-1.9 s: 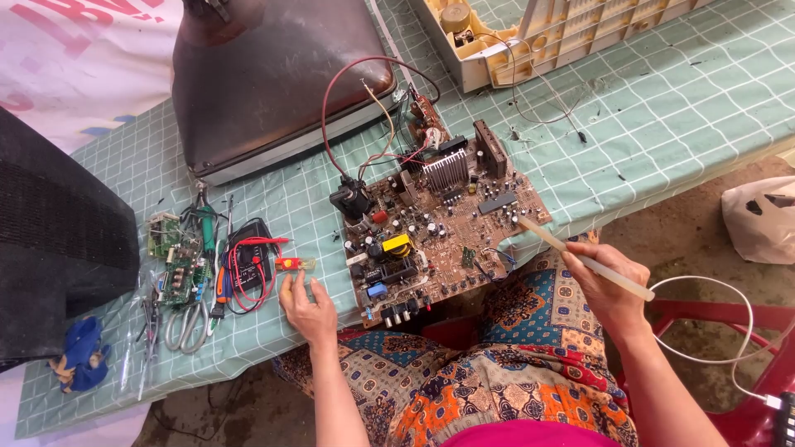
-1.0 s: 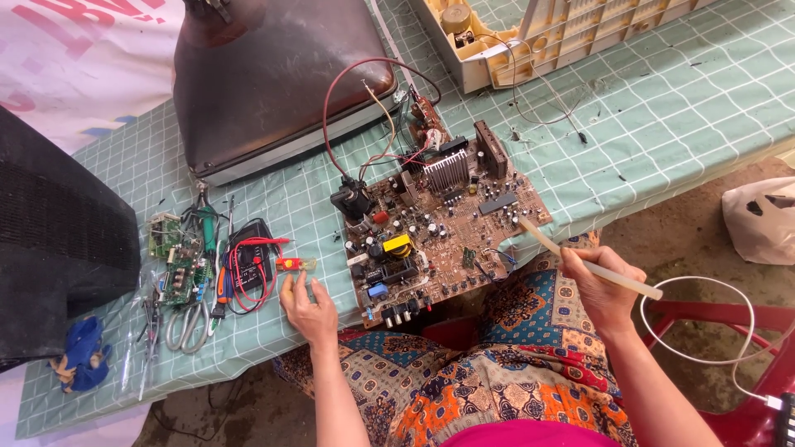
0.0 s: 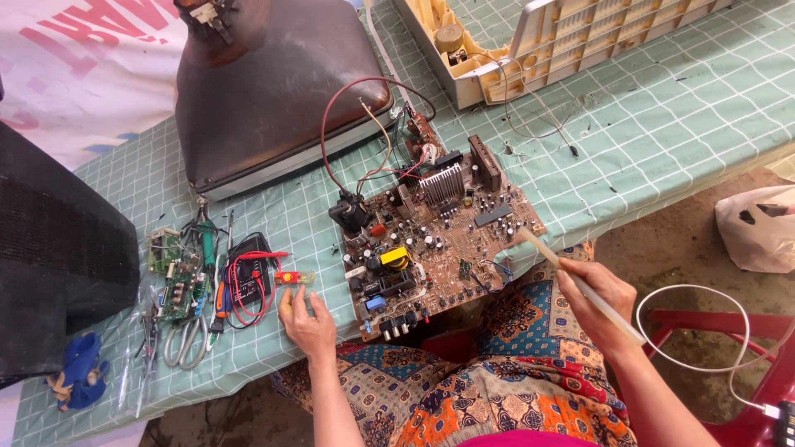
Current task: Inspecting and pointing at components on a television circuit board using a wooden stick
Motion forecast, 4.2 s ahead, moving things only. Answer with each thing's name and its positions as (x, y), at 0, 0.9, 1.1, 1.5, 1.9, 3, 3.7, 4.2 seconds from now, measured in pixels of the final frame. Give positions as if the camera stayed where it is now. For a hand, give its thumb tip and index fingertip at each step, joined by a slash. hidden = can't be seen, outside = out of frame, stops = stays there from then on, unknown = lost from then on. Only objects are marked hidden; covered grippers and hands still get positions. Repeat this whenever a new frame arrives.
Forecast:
long pale translucent stick: (584, 287) (601, 285) (546, 313) (489, 322) (487, 321) (489, 325) stops
left hand: (310, 294)/(305, 288) (316, 295)/(305, 288) (336, 304)/(328, 295) (369, 311)/(366, 307) (393, 305)/(394, 294) (391, 306)/(394, 293) (396, 306)/(396, 291) (397, 308)/(397, 291)
right hand: (560, 273)/(558, 265) (576, 272)/(572, 263) (519, 308)/(518, 294) (466, 320)/(464, 310) (461, 318)/(459, 308) (465, 320)/(462, 312) stops

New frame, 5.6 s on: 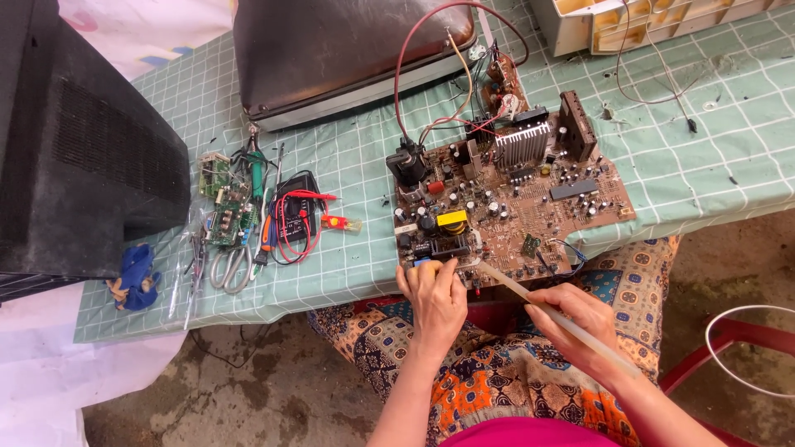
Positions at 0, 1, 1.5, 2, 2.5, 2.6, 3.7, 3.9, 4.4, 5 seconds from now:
long pale translucent stick: (555, 315) (555, 319) (561, 307) (557, 310) (556, 312) (555, 315) (590, 316) (598, 317) (579, 322) (599, 320)
left hand: (455, 276)/(452, 261) (413, 272)/(407, 262) (400, 274)/(390, 261) (369, 253)/(355, 237) (372, 244)/(352, 233) (372, 244)/(353, 232) (369, 246)/(355, 233) (368, 247)/(354, 233) (369, 247)/(355, 233) (484, 271)/(488, 266)
right hand: (530, 308)/(530, 298) (526, 311)/(525, 298) (531, 301)/(528, 291) (528, 302)/(523, 293) (526, 307)/(523, 294) (527, 310)/(524, 298) (555, 312)/(553, 294) (563, 312)/(560, 297) (554, 317)/(545, 300) (570, 311)/(565, 295)

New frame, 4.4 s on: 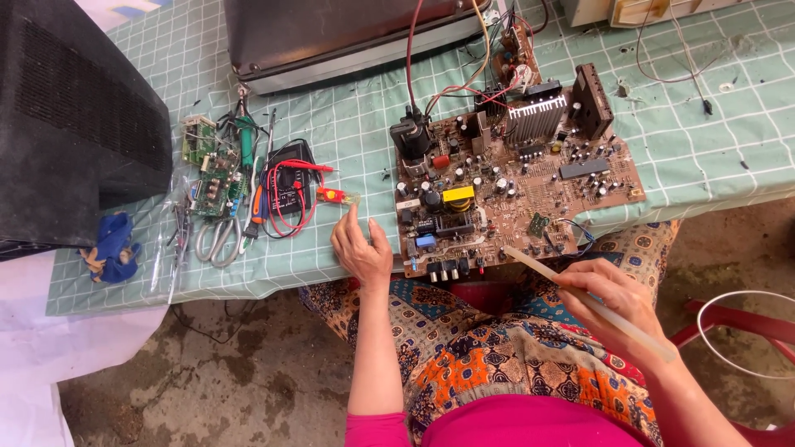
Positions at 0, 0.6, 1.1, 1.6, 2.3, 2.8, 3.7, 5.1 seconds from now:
long pale translucent stick: (588, 302) (609, 299) (610, 299) (603, 303) (584, 299) (584, 300) (569, 324) (608, 321)
left hand: (370, 220)/(355, 205) (489, 248)/(494, 243) (488, 246)/(493, 254) (484, 252)/(486, 251) (469, 271)/(467, 265) (475, 272)/(468, 259) (396, 256)/(383, 239) (401, 260)/(389, 243)
right hand: (562, 296)/(554, 279) (579, 290)/(575, 274) (581, 285)/(575, 275) (573, 289)/(568, 277) (549, 282)/(551, 279) (552, 291)/(547, 279) (541, 311)/(543, 297) (573, 308)/(567, 292)

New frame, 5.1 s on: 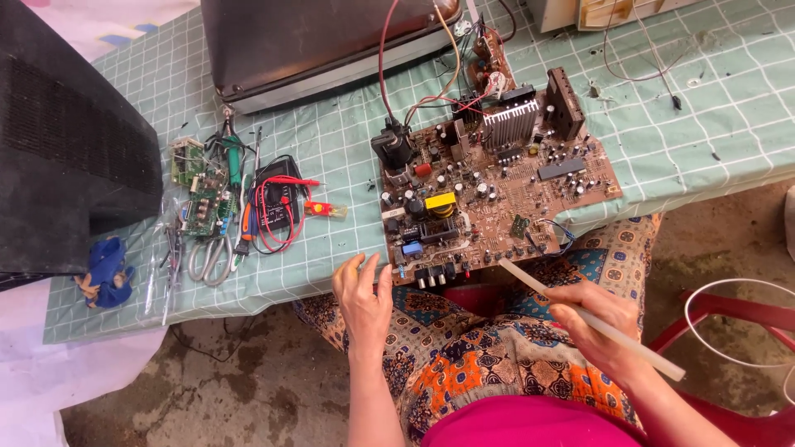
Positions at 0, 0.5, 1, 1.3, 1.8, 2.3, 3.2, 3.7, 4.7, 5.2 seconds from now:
long pale translucent stick: (590, 319) (560, 333) (563, 318) (559, 315) (572, 306) (590, 309) (638, 306) (681, 268) (638, 192) (641, 172)
left hand: (388, 270)/(376, 254) (392, 271)/(379, 256) (393, 272)/(380, 257) (393, 272)/(380, 256) (393, 271)/(380, 256) (393, 274)/(380, 259) (392, 277)/(385, 265) (390, 273)/(384, 265) (386, 274)/(382, 266) (359, 242)/(353, 234)
right hand: (556, 308)/(550, 293) (524, 320)/(524, 308) (531, 310)/(529, 288) (528, 304)/(529, 286) (535, 299)/(537, 284) (552, 296)/(555, 282) (599, 291)/(602, 275) (637, 248)/(643, 231) (597, 179)/(601, 172) (611, 154)/(608, 152)

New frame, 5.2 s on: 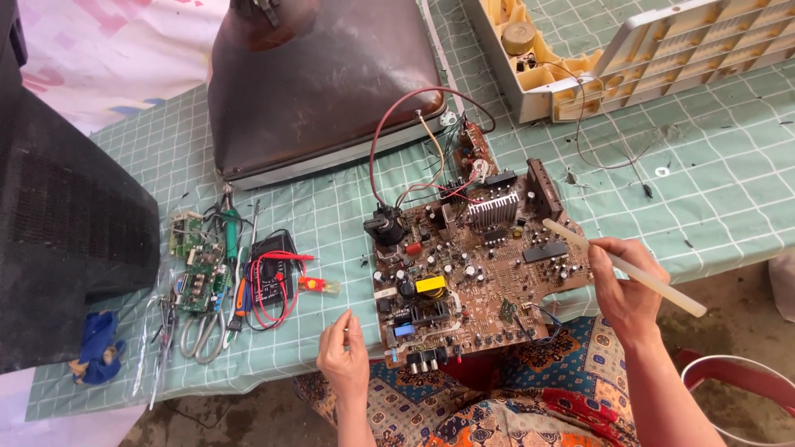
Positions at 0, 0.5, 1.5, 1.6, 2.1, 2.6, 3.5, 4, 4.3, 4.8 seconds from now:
long pale translucent stick: (624, 266) (578, 269) (449, 322) (442, 317) (417, 312) (413, 306) (429, 300) (466, 353) (459, 361) (447, 387)
left hand: (355, 323)/(350, 313) (350, 307)/(340, 299) (359, 298)/(352, 287) stops
right hand: (594, 247)/(592, 244) (550, 260)/(552, 250) (424, 320)/(423, 314) (418, 317)/(420, 310) (398, 313)/(399, 312) (392, 312)/(398, 310) (405, 303)/(417, 300) (439, 353)/(444, 354) (436, 365)/(437, 355) (434, 385)/(422, 371)

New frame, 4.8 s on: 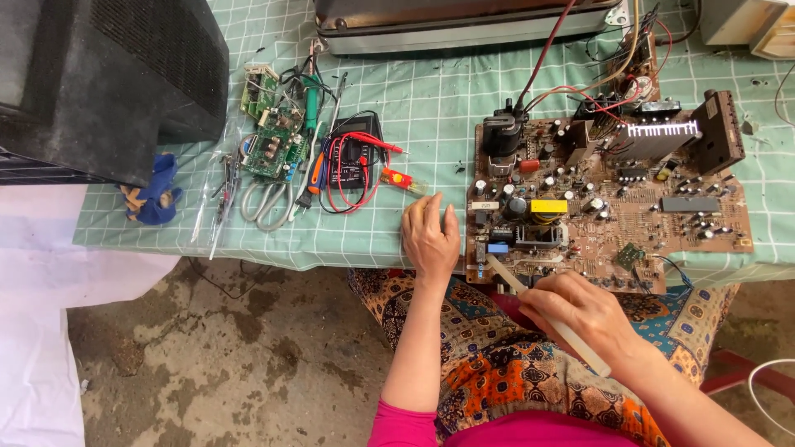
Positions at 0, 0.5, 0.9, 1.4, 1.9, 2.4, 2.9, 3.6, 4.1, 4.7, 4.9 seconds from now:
long pale translucent stick: (548, 314) (583, 321) (579, 308) (578, 312) (615, 318) (595, 319) (651, 326) (620, 335) (628, 331) (669, 314) (669, 314)
right hand: (528, 308)/(523, 291) (554, 310)/(560, 302) (549, 300)/(557, 287) (556, 309)/(556, 290) (582, 305)/(588, 290) (562, 301)/(576, 295) (608, 309)/(610, 299) (596, 326)/(587, 313) (588, 314)/(599, 304) (629, 295)/(639, 286) (628, 293)/(642, 290)

